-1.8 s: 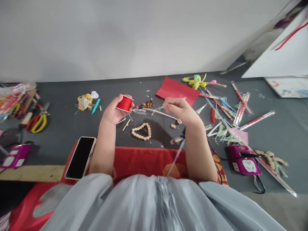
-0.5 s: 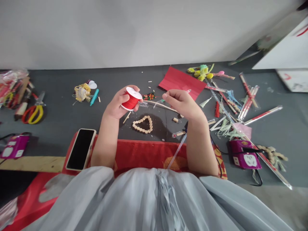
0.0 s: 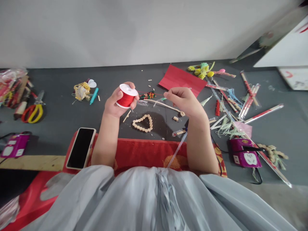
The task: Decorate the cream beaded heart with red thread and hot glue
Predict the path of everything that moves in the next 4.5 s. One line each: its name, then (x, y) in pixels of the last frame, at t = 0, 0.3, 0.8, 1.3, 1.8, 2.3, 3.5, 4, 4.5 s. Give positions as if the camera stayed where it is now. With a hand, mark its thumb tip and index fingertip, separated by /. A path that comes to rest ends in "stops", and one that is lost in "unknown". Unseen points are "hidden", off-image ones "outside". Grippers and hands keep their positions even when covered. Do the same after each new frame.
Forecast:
red thread spool: (127, 96) (126, 95) (124, 94) (124, 93) (124, 93) (125, 93) (137, 101) (136, 103) hidden
left hand: (121, 90)/(133, 90) (120, 87)/(131, 88) (118, 85)/(131, 85) (117, 83)/(130, 85) (118, 84)/(131, 85) (119, 85)/(131, 86) (140, 107)/(139, 98) (136, 110)/(139, 99) (144, 103)/(146, 100)
right hand: (163, 94)/(176, 102) (163, 94)/(176, 103) (162, 96)/(176, 103) (162, 96)/(176, 104) (163, 98)/(177, 105) (164, 99)/(179, 106) (166, 104)/(167, 108) (165, 106)/(165, 109) (165, 105)/(164, 109)

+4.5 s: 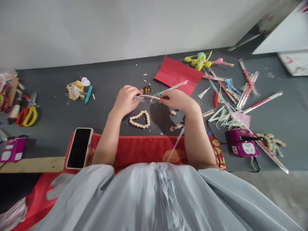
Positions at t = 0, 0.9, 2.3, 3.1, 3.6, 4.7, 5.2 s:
blue hot glue gun: (188, 118) (188, 118) (188, 118) (191, 119) (199, 118) stops
left hand: (140, 99)/(142, 96) (145, 98)/(143, 104) (153, 103)/(152, 103) (159, 132)/(160, 124) (129, 145)/(133, 147) (40, 114)/(34, 112) (38, 114)/(34, 111)
right hand: (161, 100)/(161, 104) (179, 82)/(172, 89) (264, 127)/(242, 120) (198, 129)/(200, 125) (199, 123)/(202, 123) (128, 126)/(134, 129) (124, 127)/(130, 130)

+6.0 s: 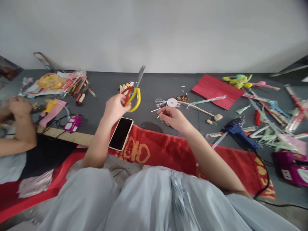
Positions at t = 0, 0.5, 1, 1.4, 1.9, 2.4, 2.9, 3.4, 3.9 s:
red and yellow scissors: (134, 93) (199, 112) (225, 110) (238, 110) (242, 113) (219, 117) (202, 113) (198, 111) (195, 112)
left hand: (129, 106)/(126, 101) (182, 126)/(179, 121) (170, 106)/(169, 102) (182, 107)/(175, 111) (176, 105)/(174, 109) (167, 99)/(168, 104) stops
right hand: (160, 115)/(158, 115) (180, 116)/(179, 115) (203, 110)/(205, 113) (216, 109)/(208, 112) (220, 111)/(213, 118) (200, 112)/(196, 125) (186, 107)/(187, 123) (186, 103)/(186, 120) (181, 105)/(184, 119)

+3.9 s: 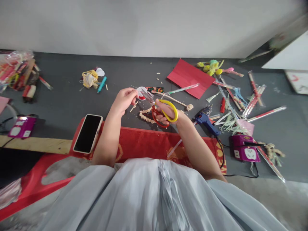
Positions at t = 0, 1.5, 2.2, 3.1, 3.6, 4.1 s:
red and yellow scissors: (160, 108) (158, 107) (160, 102) (153, 104) stops
left hand: (136, 93)/(137, 98) (139, 89)/(141, 99) (128, 84)/(130, 89) (129, 91)/(130, 96) (129, 90)/(129, 95) unknown
right hand: (151, 99)/(155, 114) (154, 96)/(153, 114) (156, 92)/(155, 111) (149, 92)/(148, 110) (149, 91)/(148, 109) (150, 94)/(146, 112)

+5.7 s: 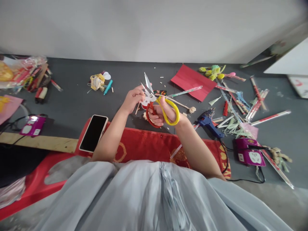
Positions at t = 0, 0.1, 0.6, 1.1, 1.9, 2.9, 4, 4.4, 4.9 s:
red thread spool: (145, 103) (145, 103) (145, 103) (145, 103) (129, 90) hidden (153, 98) stops
red and yellow scissors: (158, 105) (159, 104) (163, 101) (187, 89) (161, 91) (151, 84) stops
length of red thread: hidden hidden hidden hidden hidden (135, 53) (127, 87) (119, 86) hidden
right hand: (157, 93)/(153, 113) (159, 95)/(154, 112) (165, 88)/(158, 108) (188, 74)/(179, 94) (161, 92)/(166, 93) (137, 73)/(130, 89) (174, 79)/(172, 80) (165, 98)/(164, 97) (150, 105)/(155, 98)

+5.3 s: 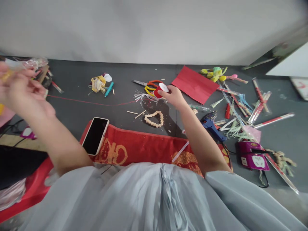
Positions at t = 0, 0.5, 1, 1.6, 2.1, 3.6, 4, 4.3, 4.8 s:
red thread spool: (161, 90) (168, 62) (182, 34) (253, 33) hidden (172, 81) stops
length of red thread: hidden hidden hidden hidden hidden hidden hidden (155, 96) (162, 98)
right hand: (157, 92)/(163, 94) (165, 63)/(169, 67) (184, 28)/(183, 41) (258, 32)/(246, 33) unknown

